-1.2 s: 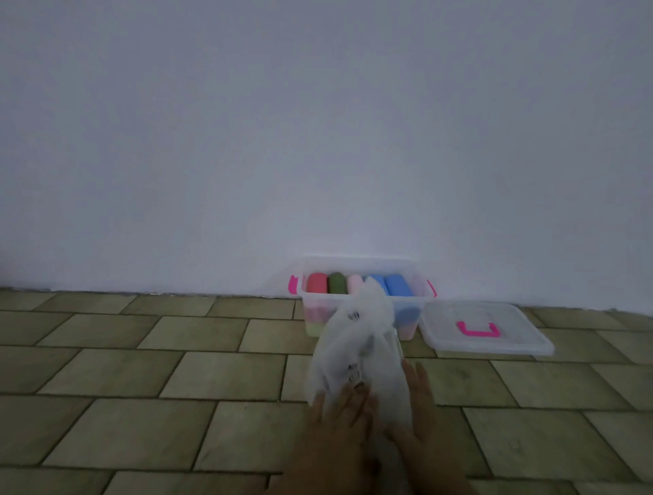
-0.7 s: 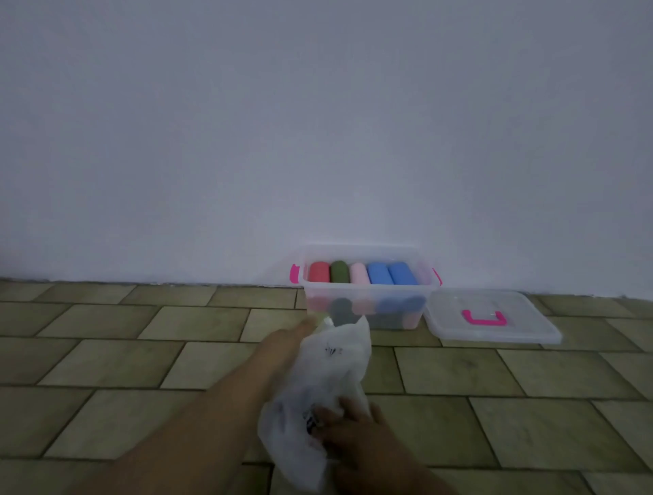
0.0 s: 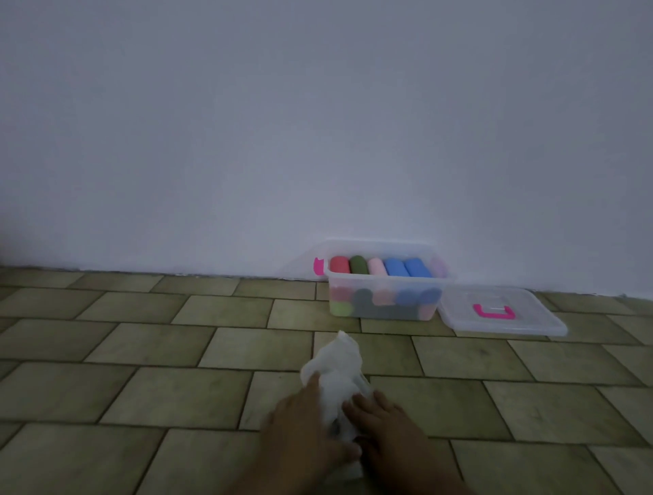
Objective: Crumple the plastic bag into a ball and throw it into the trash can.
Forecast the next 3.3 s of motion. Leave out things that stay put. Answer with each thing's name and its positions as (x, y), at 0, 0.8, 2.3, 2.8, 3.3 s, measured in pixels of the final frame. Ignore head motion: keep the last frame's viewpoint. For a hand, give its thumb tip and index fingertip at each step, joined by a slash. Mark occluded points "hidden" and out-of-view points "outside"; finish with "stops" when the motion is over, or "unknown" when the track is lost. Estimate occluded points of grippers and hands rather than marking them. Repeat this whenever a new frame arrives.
white plastic bag: (339, 388) (102, 451) outside outside outside
left hand: (351, 433)/(313, 360) outside/(36, 478) outside outside outside
right hand: (349, 431)/(337, 388) (187, 468)/(208, 416) outside outside outside

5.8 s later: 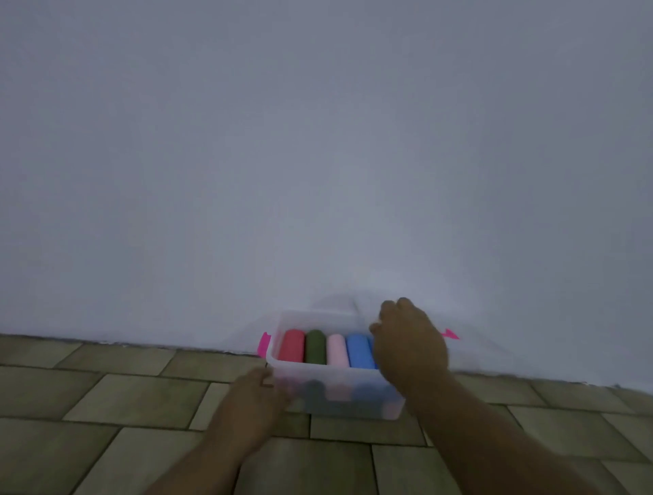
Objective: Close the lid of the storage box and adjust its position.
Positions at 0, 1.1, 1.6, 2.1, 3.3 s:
clear box lid with pink handle: (408, 322) (342, 343) stops
left hand: (294, 386)/(289, 376) (273, 328)/(273, 335) (312, 326)/(283, 309) (294, 326)/(254, 330) (299, 313)/(265, 310)
right hand: (378, 321)/(383, 320) (413, 335)/(414, 347) (371, 328)/(382, 326) (392, 335)/(421, 339) (390, 328)/(418, 336)

